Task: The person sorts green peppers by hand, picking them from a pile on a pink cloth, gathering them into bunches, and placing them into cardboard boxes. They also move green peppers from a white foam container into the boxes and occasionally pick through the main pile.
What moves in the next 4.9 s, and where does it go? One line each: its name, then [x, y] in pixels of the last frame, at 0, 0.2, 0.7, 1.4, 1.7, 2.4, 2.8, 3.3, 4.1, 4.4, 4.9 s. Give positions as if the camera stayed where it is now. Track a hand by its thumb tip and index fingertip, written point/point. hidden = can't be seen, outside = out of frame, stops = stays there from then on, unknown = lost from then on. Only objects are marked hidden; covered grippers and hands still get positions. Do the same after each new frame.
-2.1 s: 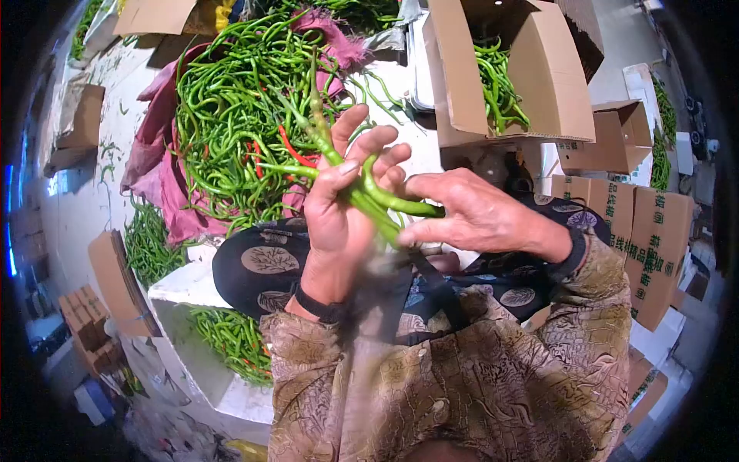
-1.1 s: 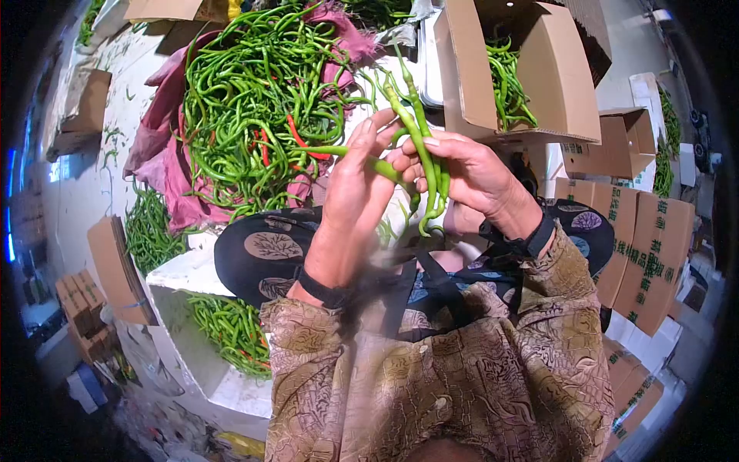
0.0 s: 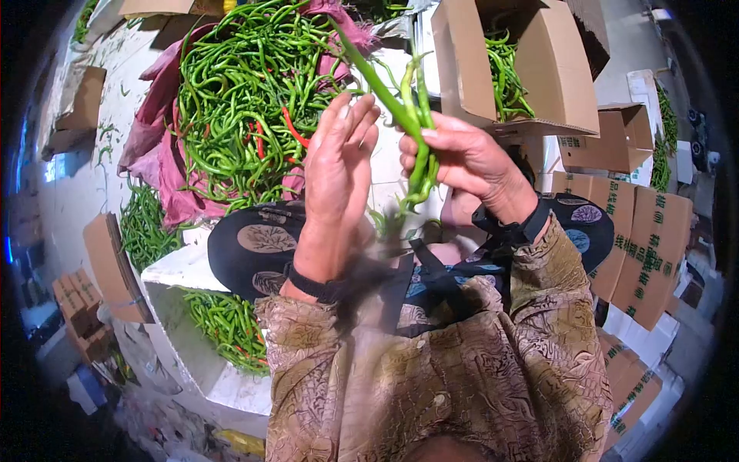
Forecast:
small bunch of green peppers: [416, 129] [503, 61] [515, 75] hidden hidden hidden hidden hidden hidden hidden hidden
bunch of green peppers: hidden hidden hidden hidden hidden [271, 48] [284, 58] [292, 47] [284, 102] [246, 106] [174, 90]
left hand: [341, 109]/[351, 92] [354, 119]/[364, 101] [207, 119]/[221, 99] [275, 150]/[274, 145] [278, 71]/[257, 65] [279, 56]/[265, 54] [291, 71]/[285, 69] [299, 44]/[294, 53] [286, 107]/[292, 110] [246, 103]/[251, 104] [157, 90]/[173, 68]
right hand: [428, 130]/[401, 121] [522, 64]/[489, 54] [560, 78]/[553, 68] [360, 152]/[359, 155] [334, 86]/[334, 89] [309, 46]/[318, 42] [309, 43]/[318, 45] [304, 44]/[309, 44] [296, 123]/[288, 109] [289, 127]/[278, 111] [333, 109]/[328, 100]

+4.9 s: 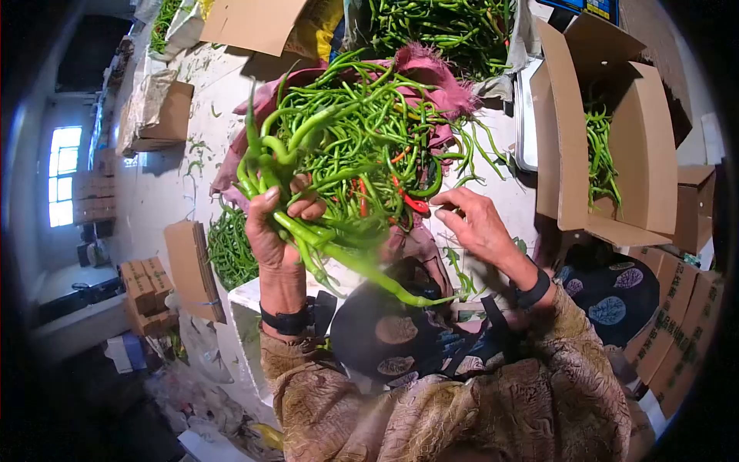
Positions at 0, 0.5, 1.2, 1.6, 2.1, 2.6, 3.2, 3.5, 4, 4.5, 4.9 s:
bunch of green peppers: [289, 191] [309, 304] [427, 341] [421, 283] [426, 306] [442, 343] [420, 319] [429, 323] [428, 329] [421, 320] [417, 314]
long green pepper: hidden hidden [549, 328] [553, 279] [562, 257] [573, 253] [586, 246] [648, 201] [630, 139] hidden hidden
few curly green peppers: hidden hidden hidden hidden hidden hidden hidden hidden [483, 363] [472, 362] [459, 331]
left hand: [271, 193]/[283, 162] [277, 328]/[314, 264] [384, 359]/[451, 318] [389, 305]/[423, 278] [377, 339]/[432, 324] [426, 354]/[482, 303] [392, 333]/[444, 263] [415, 338]/[458, 264] [409, 332]/[454, 278] [410, 326]/[447, 263] [403, 319]/[438, 270]
right hand: [443, 213]/[438, 202] [547, 200]/[542, 177] [506, 323]/[469, 314] [525, 313]/[498, 297] [566, 238]/[562, 232] [511, 282]/[516, 245] [578, 254]/[567, 254] [646, 197]/[635, 194] [629, 138]/[647, 98] [494, 316]/[486, 310] [462, 363]/[465, 333]

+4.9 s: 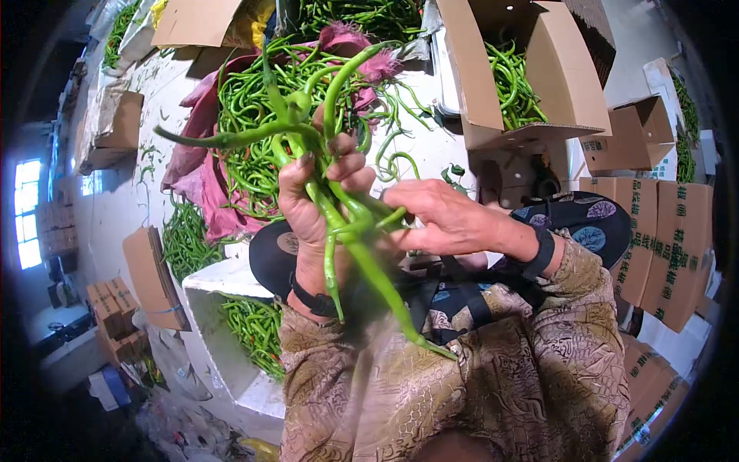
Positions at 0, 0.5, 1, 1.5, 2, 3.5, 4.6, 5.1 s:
bunch of green peppers: [314, 162] [298, 162] [325, 156] [343, 144] [367, 137] [363, 149] [350, 139] [352, 141]
few curly green peppers: [381, 217] [478, 180] [512, 117] [583, 41] [513, 72] hidden hidden hidden
left hand: [299, 163]/[326, 117] [279, 156]/[294, 128] [316, 154]/[333, 118] [340, 149]/[345, 109] [371, 143]/[375, 118] [361, 136]/[377, 121] [353, 131]/[349, 111] [337, 126]/[350, 113]
right hand: [390, 248]/[387, 216] [477, 179]/[450, 166] [516, 107]/[480, 95] [583, 35]/[554, 18] [522, 26]/[515, 21] [475, 52]/[466, 51] [403, 154]/[398, 138] [415, 181]/[396, 179]

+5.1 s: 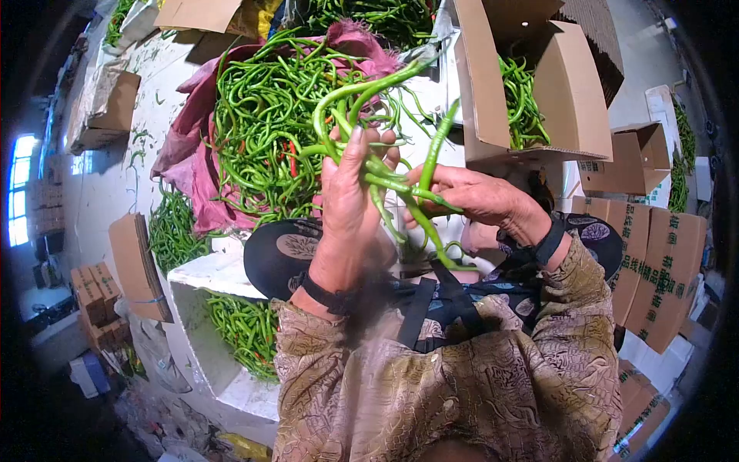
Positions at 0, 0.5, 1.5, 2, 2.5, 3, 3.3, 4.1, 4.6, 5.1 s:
bunch of green peppers: [364, 150] [352, 151] [402, 160] [452, 158] [531, 126] [480, 142] [424, 147] [453, 151] [450, 141] [538, 99]
long green pepper: [430, 167] [421, 171] [538, 81] hidden hidden hidden hidden hidden hidden hidden
left hand: [350, 133]/[363, 120] [331, 130]/[339, 113] [401, 160]/[434, 156] [393, 145]/[406, 138] [251, 150]/[269, 123] [432, 171]/[435, 150] [435, 194]/[426, 158] [373, 147]/[391, 134] [364, 144]/[365, 124] [270, 124]/[280, 108]
right hand: [426, 198]/[404, 193] [417, 216]/[392, 218] [454, 185]/[419, 107] [472, 163]/[445, 149] [534, 118]/[519, 104] [477, 137]/[464, 118] [411, 154]/[413, 133] [449, 148]/[438, 125] [443, 173]/[442, 123] [556, 97]/[559, 81]

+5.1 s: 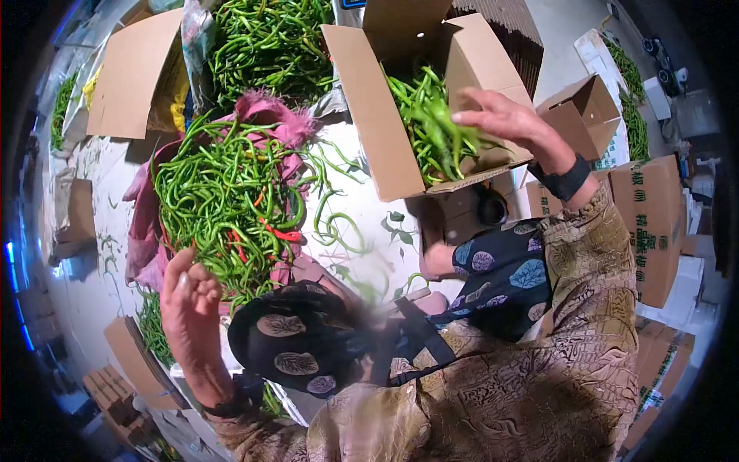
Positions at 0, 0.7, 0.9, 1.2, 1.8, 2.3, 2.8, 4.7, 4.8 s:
bunch of green peppers: hidden hidden hidden hidden [233, 166] [235, 163] [238, 163] [138, 287] [145, 287]
left hand: [181, 277]/[188, 250] [245, 255]/[247, 249] [235, 237]/[236, 233] [228, 195]/[222, 193] [249, 169]/[233, 178] [252, 168]/[238, 173] [254, 168]/[252, 165] [123, 274]/[130, 266] [144, 269]/[151, 261]
right hand: [455, 120]/[460, 94] [350, 287]/[327, 268] [320, 277]/[317, 268] [300, 200]/[300, 200] [263, 169]/[267, 166] [273, 158]/[270, 148] [273, 180]/[275, 177] [93, 325]/[84, 297] [120, 421]/[107, 403]

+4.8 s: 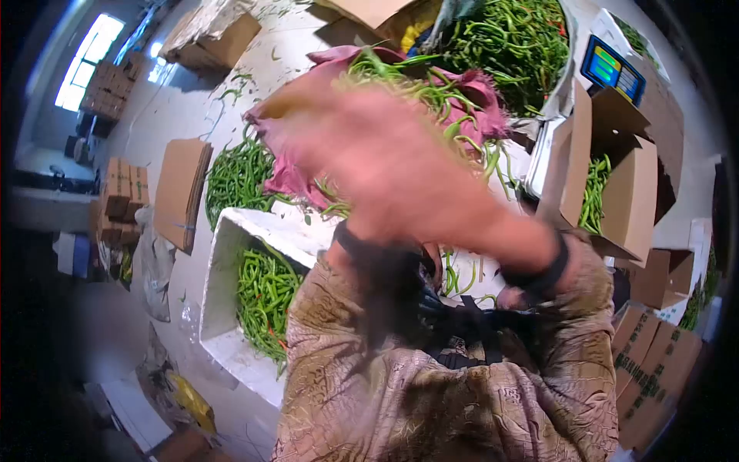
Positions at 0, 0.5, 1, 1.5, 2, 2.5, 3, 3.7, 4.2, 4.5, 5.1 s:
bunch of green peppers: [399, 111] [405, 142] [456, 165] [469, 180] [467, 182] [497, 182] [507, 186] [512, 191] [506, 191] [502, 192] [495, 193]
curved light green pepper: hidden hidden [472, 183] [470, 230] [564, 225] [606, 191] [603, 214] stops
thin green pepper: hidden hidden hidden hidden hidden [523, 205] [567, 221] hidden hidden hidden hidden
hooked green pepper: hidden hidden hidden hidden hidden hidden hidden [539, 182] [543, 181] [571, 177] [538, 198]
left hand: [412, 100]/[414, 102] [384, 110]/[394, 111] [430, 124]/[454, 116] [439, 152]/[474, 129] [439, 152]/[470, 129] [486, 174]/[503, 147] [509, 195]/[516, 165] [517, 197]/[527, 174] [508, 188]/[520, 169] [509, 190]/[517, 175] [509, 183]/[512, 180]
right hand: [320, 153]/[308, 124] [531, 148]/[515, 139] [538, 176]/[530, 165] [523, 213]/[501, 205] [616, 188]/[602, 173] [635, 171]/[637, 160] [580, 202]/[572, 207] [569, 216]/[563, 217] [527, 218]/[528, 204] [565, 186]/[555, 178] [538, 198]/[525, 196]

